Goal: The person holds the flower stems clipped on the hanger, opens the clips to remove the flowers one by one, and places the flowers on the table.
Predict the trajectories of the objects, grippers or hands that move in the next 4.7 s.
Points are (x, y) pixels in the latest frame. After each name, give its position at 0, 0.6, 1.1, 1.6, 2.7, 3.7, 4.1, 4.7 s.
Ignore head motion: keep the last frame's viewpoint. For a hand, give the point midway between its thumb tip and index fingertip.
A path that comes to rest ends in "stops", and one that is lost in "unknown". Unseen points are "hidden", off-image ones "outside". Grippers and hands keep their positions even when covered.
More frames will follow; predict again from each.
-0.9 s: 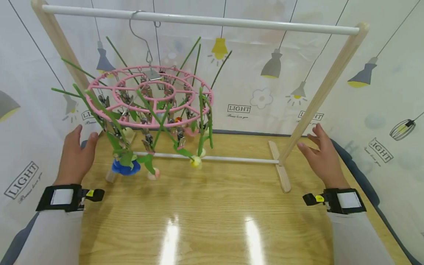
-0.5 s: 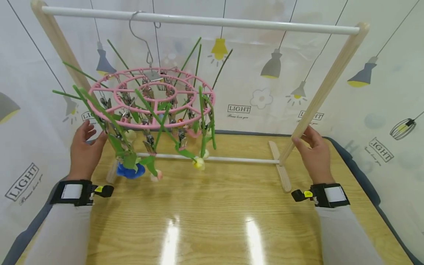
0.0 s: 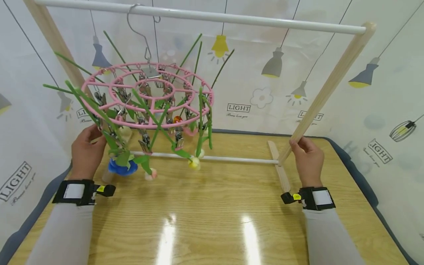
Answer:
wooden rack with white rails: (202, 16) (204, 15) (206, 16) (209, 15) (239, 19) (268, 23) (271, 22) (273, 20)
round pink clip hanger: (150, 93) (150, 93) (151, 93) (153, 92) (175, 96) (199, 96) (202, 96) (204, 93)
yellow artificial tulip: (199, 138) (201, 139) (200, 139) (201, 139) (222, 142) (244, 141) (248, 140) (248, 137)
left hand: (110, 127) (111, 130) (113, 130) (114, 130) (132, 132) (149, 133) (152, 133) (154, 131)
right hand: (289, 137) (288, 139) (288, 140) (289, 140) (306, 143) (322, 143) (323, 142) (324, 139)

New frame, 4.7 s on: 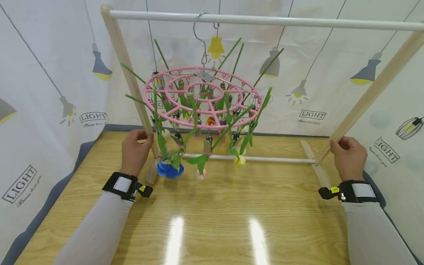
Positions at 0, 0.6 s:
right hand: (327, 139) (337, 133)

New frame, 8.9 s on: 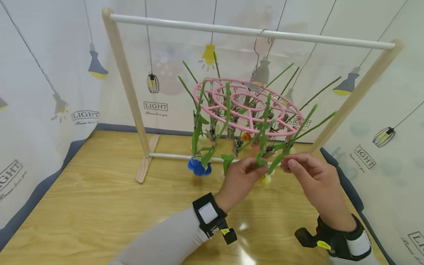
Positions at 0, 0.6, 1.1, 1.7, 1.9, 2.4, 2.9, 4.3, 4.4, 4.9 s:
yellow artificial tulip: (262, 147) (252, 146) (249, 146) (247, 145) (248, 145) (250, 146) (250, 147) (256, 157) (256, 157) (215, 143)
left hand: (264, 161) (257, 164) (253, 167) (251, 166) (251, 166) (252, 166) (251, 166) (254, 177) (254, 177) (232, 166)
right hand: (283, 159) (274, 158) (256, 152) (252, 150) stops

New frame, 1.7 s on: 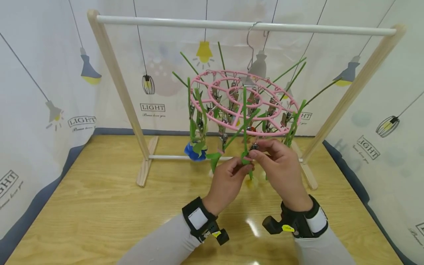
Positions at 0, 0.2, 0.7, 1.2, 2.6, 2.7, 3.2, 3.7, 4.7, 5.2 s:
yellow artificial tulip: (246, 144) (246, 143) (249, 145) (249, 145) (255, 155) (256, 155) (211, 144) (148, 126) (113, 141) (116, 160)
left hand: (251, 164) (251, 164) (252, 164) (251, 165) (254, 175) (255, 176) (231, 167) (179, 150) (126, 154) (123, 167)

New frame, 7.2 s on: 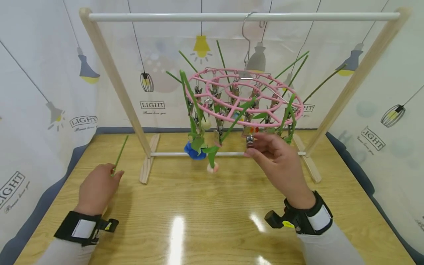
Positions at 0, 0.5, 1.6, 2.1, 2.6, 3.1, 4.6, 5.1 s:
yellow artificial tulip: (117, 163) (109, 179) stops
white artificial tulip: (281, 131) (281, 131) (280, 137) (272, 138) (255, 142) (226, 146) (210, 147) (212, 146)
left hand: (125, 170) (213, 172) (272, 148) (265, 154) (251, 159) (231, 162) (217, 160) (218, 162)
right hand: (248, 145) (251, 147) (286, 140) (280, 140) (260, 145) (235, 149) (220, 147) (222, 147)

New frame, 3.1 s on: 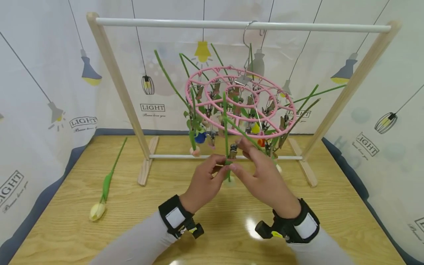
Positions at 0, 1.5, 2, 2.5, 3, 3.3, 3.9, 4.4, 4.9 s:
white artificial tulip: (227, 147) (213, 147) (214, 147) (208, 149) (191, 146) (166, 141) (128, 142) (121, 162) (122, 174)
left hand: (231, 164) (216, 162) (217, 164) (213, 164) (199, 162) (178, 157) (140, 155) (128, 163) (127, 173)
right hand: (234, 151) (220, 149) (222, 149) (227, 148) (227, 148) (224, 148) stops

